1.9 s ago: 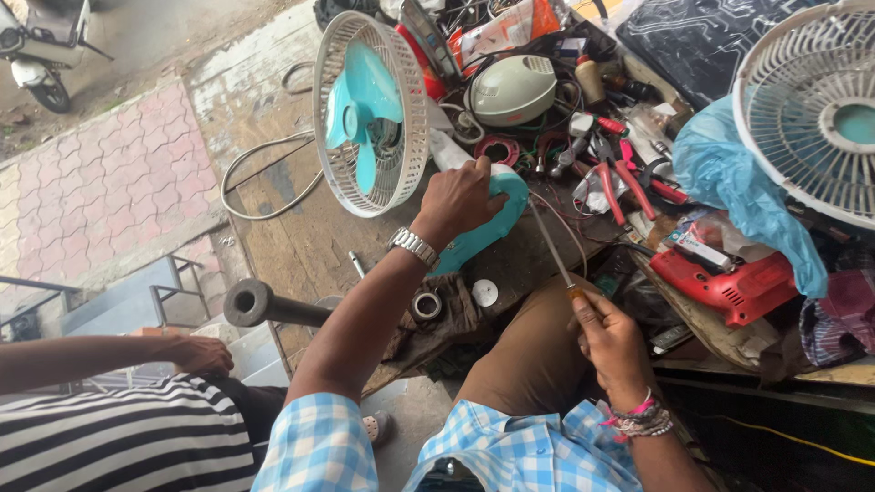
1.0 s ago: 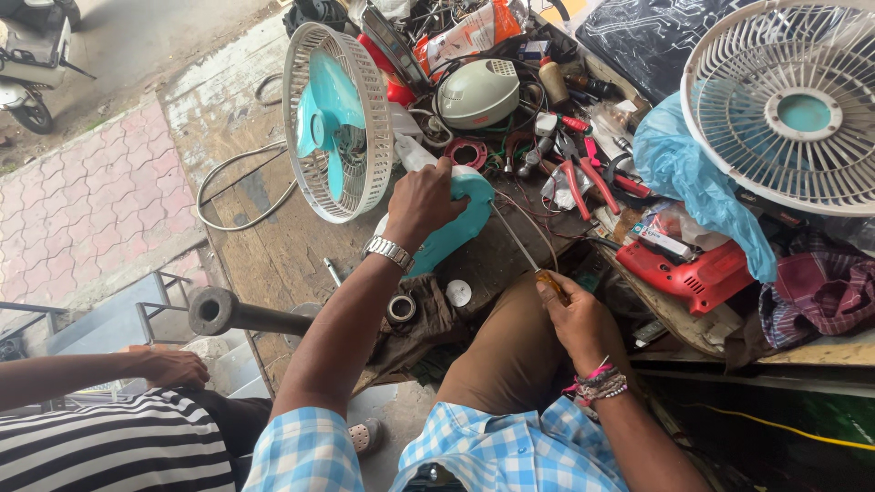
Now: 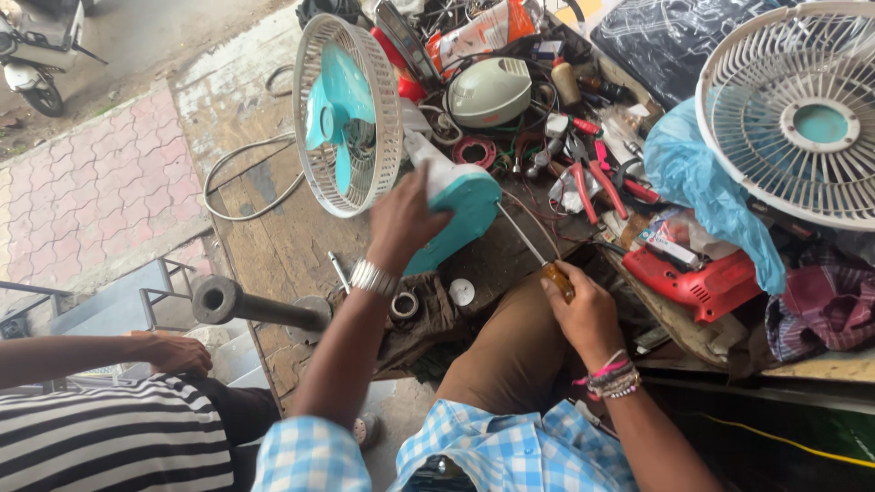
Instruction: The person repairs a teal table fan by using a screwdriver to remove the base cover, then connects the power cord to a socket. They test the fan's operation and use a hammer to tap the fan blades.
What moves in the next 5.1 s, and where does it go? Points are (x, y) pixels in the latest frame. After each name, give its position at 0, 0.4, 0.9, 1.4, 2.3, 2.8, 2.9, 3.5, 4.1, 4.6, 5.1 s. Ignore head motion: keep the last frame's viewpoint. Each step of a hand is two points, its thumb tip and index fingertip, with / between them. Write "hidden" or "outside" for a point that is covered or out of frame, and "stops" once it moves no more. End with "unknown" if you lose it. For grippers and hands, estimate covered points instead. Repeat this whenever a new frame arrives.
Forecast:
teal and white table fan: (407, 148) (397, 151) (380, 137) (358, 123) (366, 124) (360, 126) (362, 124) (354, 143) stops
orange-handled screwdriver: (548, 268) (543, 267) (546, 181) (482, 215) (483, 246) (523, 212) (532, 204) (508, 158) (519, 144) (486, 158) (476, 138)
left hand: (449, 219)/(422, 169) (422, 255)/(387, 228) (376, 192)/(350, 169) (359, 185)/(328, 160) (359, 188)/(330, 161) (350, 192)/(321, 166) (343, 197)/(314, 169) (330, 219)/(306, 193) stops
right hand: (546, 279)/(559, 260) (542, 283)/(558, 269) (565, 206)/(589, 196) (511, 242)/(549, 202) (505, 270)/(523, 246) (543, 238)/(569, 216) (550, 232)/(584, 207) (528, 187)/(552, 162) (537, 167)/(578, 139) (519, 194)/(509, 190) (487, 167)/(498, 127)

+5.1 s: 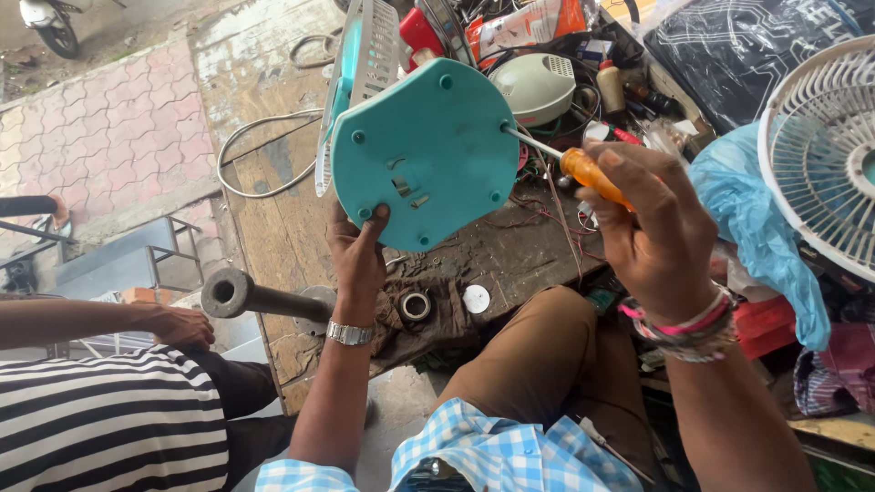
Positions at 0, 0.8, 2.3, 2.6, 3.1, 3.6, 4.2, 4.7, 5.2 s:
orange-handled screwdriver: (574, 161) (580, 166) (575, 166) (583, 165) (590, 151) (590, 140) (596, 146) stops
left hand: (383, 211)/(362, 180) (388, 212)/(367, 180) (396, 209)/(371, 176) (396, 207)/(375, 176) (399, 208)/(375, 176) (405, 210)/(386, 182) stops
right hand: (577, 192)/(606, 155) (576, 196)/(621, 162) (579, 191)/(614, 166) (573, 190)/(626, 158) (608, 195)/(648, 154) (615, 165)/(658, 121) (626, 179)/(652, 131) (616, 182)/(630, 142) (621, 165)/(642, 138)

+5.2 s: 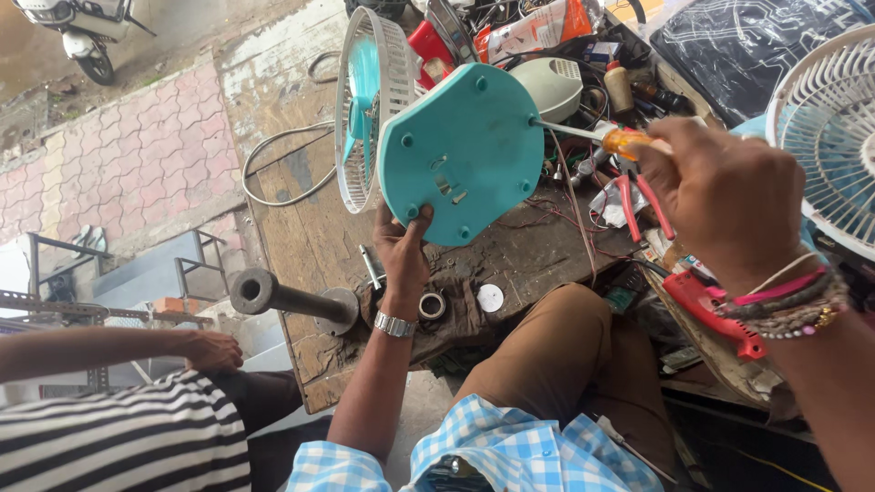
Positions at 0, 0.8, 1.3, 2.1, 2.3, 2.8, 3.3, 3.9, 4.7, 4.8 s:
orange-handled screwdriver: (611, 139) (609, 141) (617, 137) (611, 141) (613, 136) (614, 140) (528, 181) (515, 185) (512, 161) (509, 162)
right hand: (635, 158)/(655, 130) (622, 170)/(648, 123) (654, 145)/(673, 129) (634, 168)/(638, 127) (638, 152)/(675, 123) (631, 162)/(649, 130) (560, 214)/(560, 186) (559, 229)/(538, 203) (518, 201)/(542, 154) (528, 197)/(547, 145)

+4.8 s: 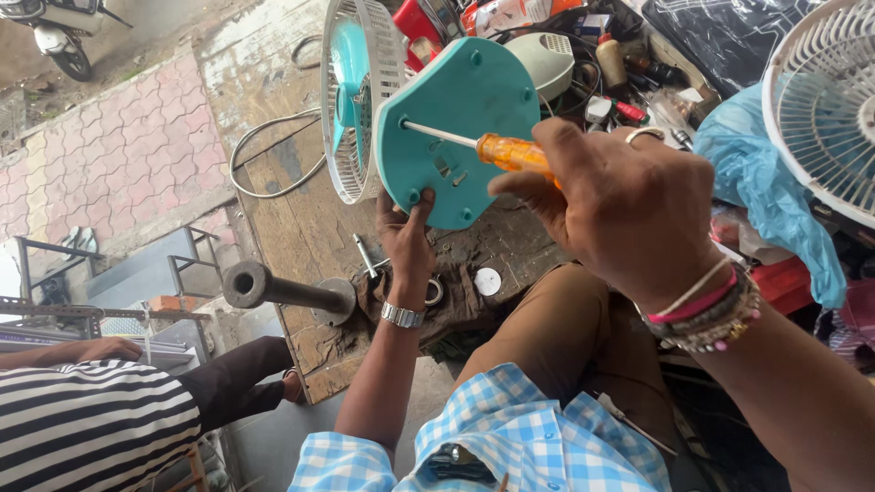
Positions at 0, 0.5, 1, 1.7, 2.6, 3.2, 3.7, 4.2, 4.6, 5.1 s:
orange-handled screwdriver: (489, 148) (473, 130) (476, 134) (472, 160) (488, 152) stops
right hand: (511, 184)/(528, 128) (489, 170)/(506, 110) (481, 167)/(503, 130) (506, 205)/(491, 154) (517, 189)/(537, 147) (516, 205)/(514, 148) (517, 207)/(519, 142) (531, 191)/(537, 154) (512, 199)/(539, 144) (521, 195)/(523, 154)

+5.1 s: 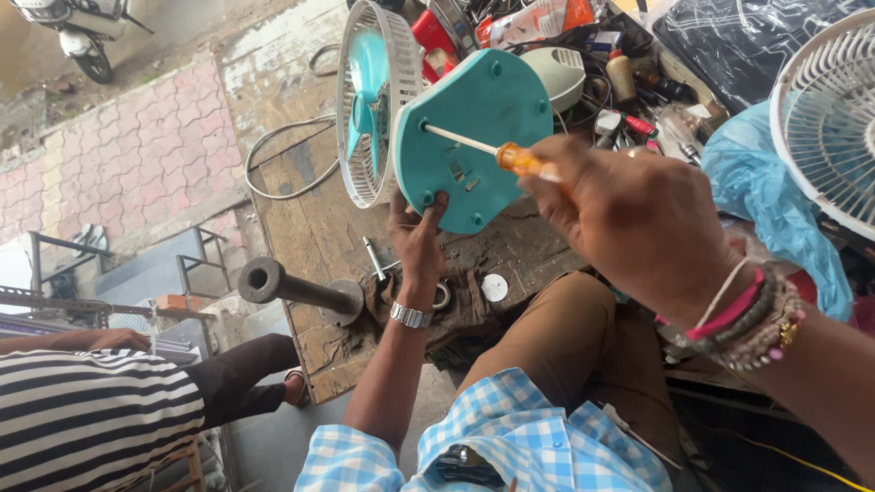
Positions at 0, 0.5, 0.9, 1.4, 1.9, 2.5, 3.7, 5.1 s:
teal and white table fan: (442, 126) (446, 124) (445, 129) (443, 133) (442, 134) (449, 148) (470, 157) (470, 157)
orange-handled screwdriver: (507, 156) (508, 155) (506, 168) (499, 185) (500, 183) (546, 217) (592, 241) (570, 226)
left hand: (441, 200)/(417, 173) (445, 199)/(422, 172) (449, 201)/(424, 174) (448, 203)/(424, 177) (446, 208)/(423, 180) (457, 222)/(431, 195) (617, 397)/(633, 373) (597, 424)/(612, 410)
right hand: (539, 195)/(542, 156) (530, 206)/(545, 155) (562, 200)/(526, 183) (549, 228)/(515, 204) (559, 217)/(523, 194) (575, 253)/(577, 212) (616, 279)/(607, 245) outside

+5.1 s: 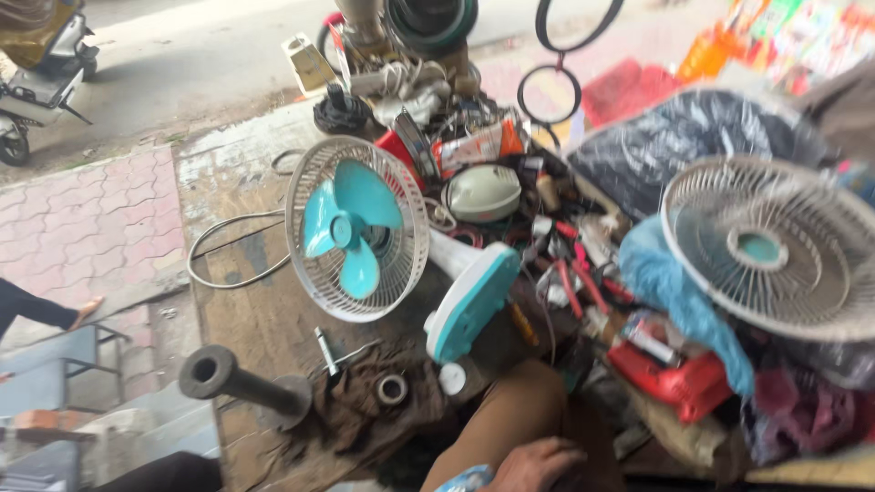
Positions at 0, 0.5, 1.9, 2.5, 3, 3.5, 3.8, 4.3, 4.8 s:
left hand: (562, 478)/(574, 461) (556, 475)/(569, 444) (569, 430)/(575, 412) (566, 429)/(572, 412) (561, 428)/(567, 412) stops
right hand: (733, 171)/(760, 148) (845, 348)/(872, 340) outside outside outside outside outside outside outside

